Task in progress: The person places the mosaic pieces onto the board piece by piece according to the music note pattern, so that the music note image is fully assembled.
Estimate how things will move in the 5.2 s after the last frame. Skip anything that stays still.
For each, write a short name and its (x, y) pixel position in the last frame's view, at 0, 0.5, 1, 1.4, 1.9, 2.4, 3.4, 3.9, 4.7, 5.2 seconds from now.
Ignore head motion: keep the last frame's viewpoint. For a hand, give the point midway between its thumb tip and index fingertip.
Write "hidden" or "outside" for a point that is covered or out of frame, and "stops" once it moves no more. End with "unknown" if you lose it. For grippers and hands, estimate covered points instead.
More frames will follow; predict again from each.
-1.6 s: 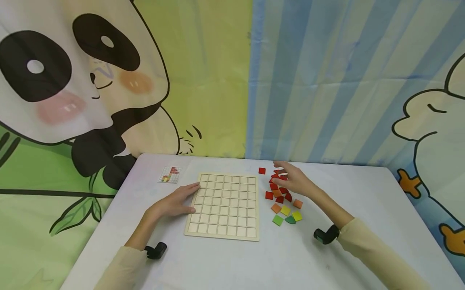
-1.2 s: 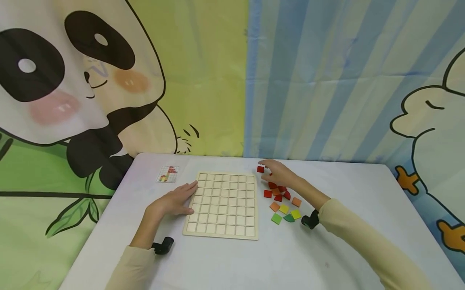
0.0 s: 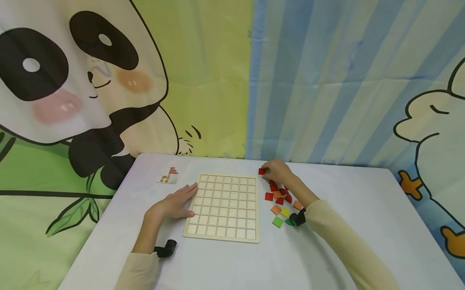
red square tile: (262, 172) (262, 171) (262, 170) (247, 172) (233, 170) (227, 176) stops
right hand: (260, 174) (260, 173) (260, 173) (244, 174) (229, 174) (223, 179) (225, 182) (225, 182) (288, 190) (303, 186)

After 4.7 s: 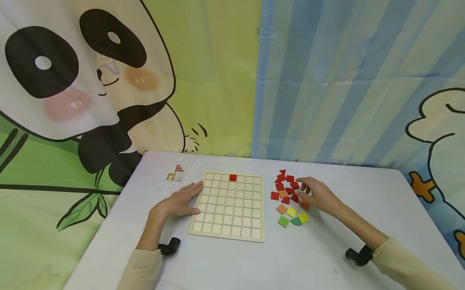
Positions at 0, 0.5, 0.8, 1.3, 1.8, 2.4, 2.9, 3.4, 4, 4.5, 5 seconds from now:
red triangle tile: (312, 187) (312, 187) (312, 187) (312, 187) (312, 187) (305, 177) (274, 177) (244, 173) (240, 177) stops
right hand: (295, 189) (310, 186) (310, 187) (309, 191) (309, 191) (300, 181) (270, 181) (239, 179) stops

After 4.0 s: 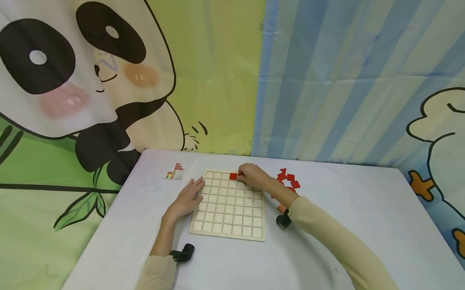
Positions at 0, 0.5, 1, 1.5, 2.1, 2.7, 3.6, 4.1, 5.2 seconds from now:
red square tile: (295, 184) (295, 184) (295, 184) (295, 184) (295, 184) (295, 184) (295, 186) (295, 182) (232, 184)
right hand: (236, 179) (236, 180) (237, 179) (236, 180) (264, 222) (286, 223) (294, 191) (293, 187) (230, 188)

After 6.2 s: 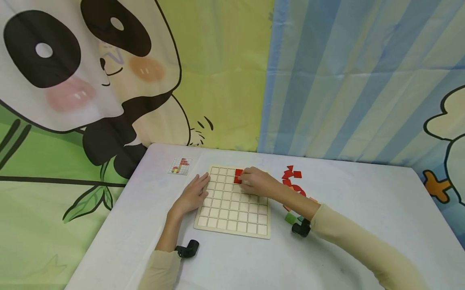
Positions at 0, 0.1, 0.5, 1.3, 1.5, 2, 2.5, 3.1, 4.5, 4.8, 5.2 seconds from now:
red square tile: (297, 174) (297, 174) (297, 174) (298, 174) (297, 174) (292, 167) (259, 180) (246, 180) stops
right hand: (239, 185) (247, 185) (285, 177) (295, 178) (295, 178) (288, 170) (256, 183) (243, 185) (243, 183) (244, 185) (255, 177)

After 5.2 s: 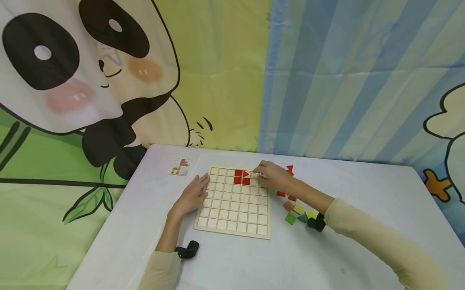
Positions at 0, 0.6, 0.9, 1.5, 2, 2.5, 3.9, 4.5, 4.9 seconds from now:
red triangle tile: (290, 168) (290, 168) (289, 166) (283, 165) (256, 183) stops
right hand: (255, 177) (288, 167) (288, 168) (281, 166) (255, 183) (251, 182) (280, 184) (310, 199) (289, 199)

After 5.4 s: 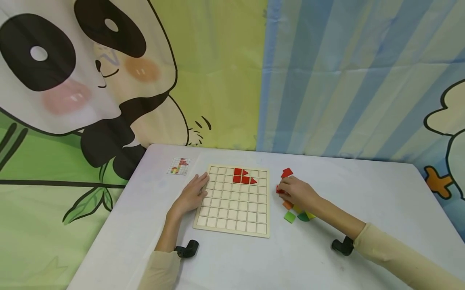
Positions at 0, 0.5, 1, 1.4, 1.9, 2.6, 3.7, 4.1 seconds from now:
red square tile: (280, 189) (271, 188) (237, 187) stops
red square tile: (288, 172) (288, 172) (288, 172) (288, 172) (288, 172) (288, 172) (288, 171) (269, 182)
right hand: (278, 196) (268, 192) (235, 190) (232, 192) (235, 187) (252, 183) (285, 174) (264, 184)

